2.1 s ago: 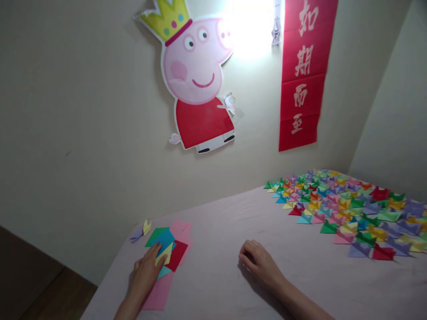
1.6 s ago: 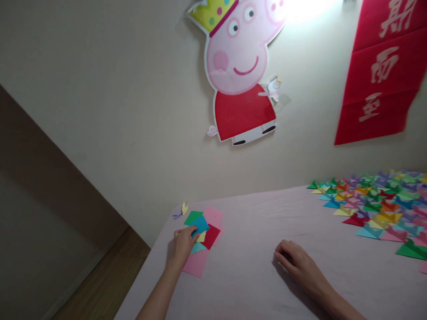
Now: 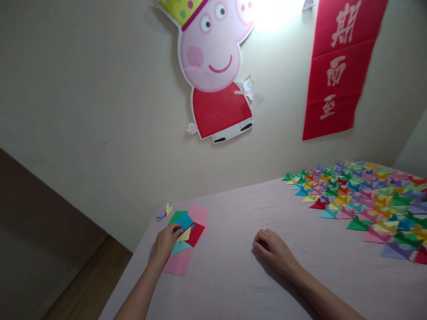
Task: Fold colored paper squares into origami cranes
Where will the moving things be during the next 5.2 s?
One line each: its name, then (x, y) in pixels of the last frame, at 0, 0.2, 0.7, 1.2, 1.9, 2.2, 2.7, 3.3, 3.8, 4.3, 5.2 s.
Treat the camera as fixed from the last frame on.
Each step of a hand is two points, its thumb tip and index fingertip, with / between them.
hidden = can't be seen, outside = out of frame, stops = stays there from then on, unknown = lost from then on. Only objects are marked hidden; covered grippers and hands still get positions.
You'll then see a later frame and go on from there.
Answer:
blue paper square: (184, 222) (184, 224) (182, 222) (182, 225) (243, 231) (251, 235) (263, 256) (267, 259) stops
left hand: (180, 230)/(181, 228) (180, 234)/(182, 228) (176, 232)/(177, 233) (178, 234)/(175, 237) (234, 230)/(236, 236) (241, 235)/(244, 234) (249, 265)/(258, 262) (265, 294)/(263, 266) (266, 292)/(264, 265) (272, 296)/(266, 267) (275, 291)/(268, 265)
right hand: (255, 242)/(256, 249) (255, 243)/(257, 250) (254, 243)/(256, 251) (254, 244)/(256, 251) (264, 231)/(260, 217) (265, 231)/(262, 222) (276, 243)/(272, 231) (278, 267)/(280, 276) (269, 251)/(270, 254) stops

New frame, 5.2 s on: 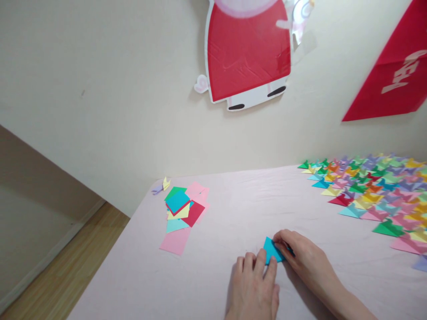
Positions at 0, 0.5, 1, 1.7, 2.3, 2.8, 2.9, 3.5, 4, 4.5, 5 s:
blue paper square: (272, 252) (271, 252) (262, 214) (261, 214) (264, 213) (264, 213) (265, 212) (264, 213) (263, 214) (261, 221) (265, 225)
left hand: (280, 285)/(276, 257) (275, 287)/(266, 264) (269, 236)/(259, 220) (273, 235)/(265, 218) (272, 235)/(263, 219) (273, 235)/(263, 220) (272, 236)/(263, 220) (271, 236)/(261, 221) (259, 239)/(250, 225) (253, 240)/(248, 209) (264, 248)/(261, 216)
right hand: (278, 243)/(276, 247) (277, 241)/(275, 247) (266, 205)/(263, 208) (264, 207)/(263, 211) (267, 215)/(264, 211) (277, 216)/(270, 206) (281, 215)/(272, 204) (269, 217)/(263, 210) (271, 219)/(263, 209) (269, 217)/(259, 212) (280, 221)/(271, 221)

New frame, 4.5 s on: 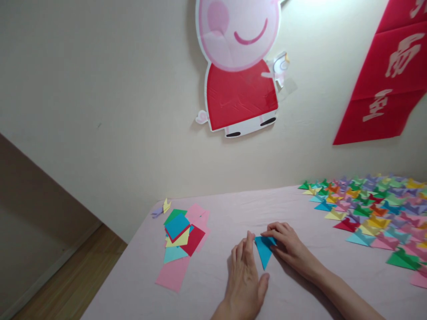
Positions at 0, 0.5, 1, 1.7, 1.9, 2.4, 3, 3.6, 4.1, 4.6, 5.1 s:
blue paper square: (265, 250) (270, 254) (269, 249) (266, 243) (266, 243) (266, 243) (265, 242) (267, 242) stops
left hand: (258, 273)/(250, 236) (270, 283)/(264, 244) (281, 286)/(265, 249) (278, 279)/(267, 249) (278, 278)/(268, 248) (278, 274)/(268, 246) (282, 277)/(273, 248) (282, 276)/(272, 250) (281, 275)/(272, 253) (284, 277)/(276, 249) (279, 280)/(266, 251)
right hand: (273, 244)/(261, 238) (285, 250)/(276, 250) (283, 254)/(274, 258) (273, 239)/(270, 239) (273, 238)/(269, 240) (274, 237)/(268, 239) (275, 237)/(268, 238) (271, 242)/(268, 239) (286, 248)/(271, 232) unknown

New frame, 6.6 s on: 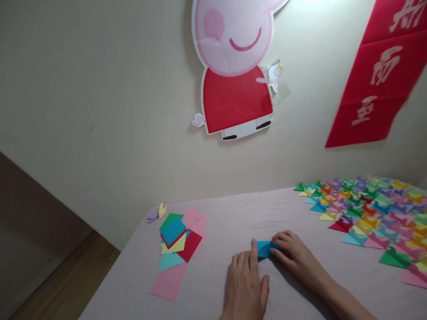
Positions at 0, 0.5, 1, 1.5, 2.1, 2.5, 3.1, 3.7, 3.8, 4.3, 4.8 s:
left hand: (264, 277)/(257, 243) (283, 297)/(279, 256) (283, 296)/(269, 255) (284, 296)/(269, 256) (283, 295)/(269, 255) (291, 301)/(269, 254) (288, 300)/(269, 254) (284, 297)/(269, 256) (284, 297)/(269, 256) (276, 284)/(267, 265) (264, 255)/(261, 237)
right hand: (270, 249)/(271, 254) (270, 244)/(273, 249) (271, 244)/(274, 249) (272, 244)/(274, 249) (272, 244)/(272, 247) (272, 243)/(266, 244) (271, 242)/(265, 244) (268, 248)/(265, 243) (269, 250)/(265, 243) (284, 254)/(267, 239) (279, 254)/(267, 240)

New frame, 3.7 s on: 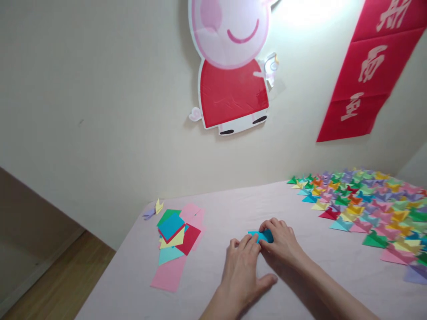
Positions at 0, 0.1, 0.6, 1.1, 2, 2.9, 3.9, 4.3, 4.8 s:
blue paper square: (262, 236) (262, 236) (262, 238) (262, 237) (262, 238) (264, 236) (267, 242) (258, 247) (260, 241)
left hand: (279, 280)/(266, 244) (279, 280)/(266, 244) (272, 269)/(264, 253) (261, 244)/(258, 227) (248, 250)/(251, 223) (253, 240)/(259, 224) (257, 243)/(265, 240) (241, 254)/(252, 253) (253, 254)/(260, 253)
right hand: (264, 238)/(261, 233) (265, 239)/(261, 233) (279, 243)/(263, 229) (275, 243)/(263, 230) (274, 246)/(267, 234) (272, 243)/(265, 234) (273, 234)/(269, 238) (269, 244)/(261, 247) (270, 245)/(269, 249)

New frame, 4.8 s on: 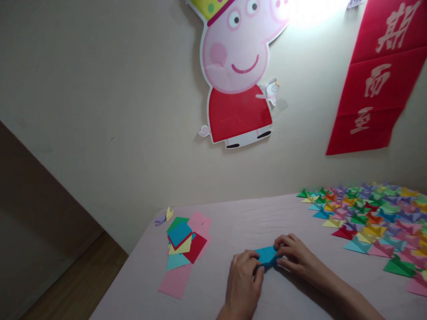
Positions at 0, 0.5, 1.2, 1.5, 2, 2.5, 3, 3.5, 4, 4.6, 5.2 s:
left hand: (259, 268)/(266, 268) (284, 301)/(272, 264) (279, 296)/(271, 263) (279, 295)/(270, 262) (279, 296)/(270, 262) (289, 297)/(272, 262) (282, 302)/(273, 269) (266, 266)/(265, 254) (256, 266)/(260, 246) (258, 267)/(257, 241) (259, 268)/(264, 246)
right hand: (277, 261)/(276, 265) (270, 247)/(274, 252) (272, 248)/(273, 252) (272, 249)/(272, 252) (272, 248)/(272, 252) (270, 252)/(264, 252) (272, 260)/(264, 251) (281, 258)/(266, 245) (278, 261)/(265, 245) (270, 262)/(262, 249) (269, 258)/(265, 256)

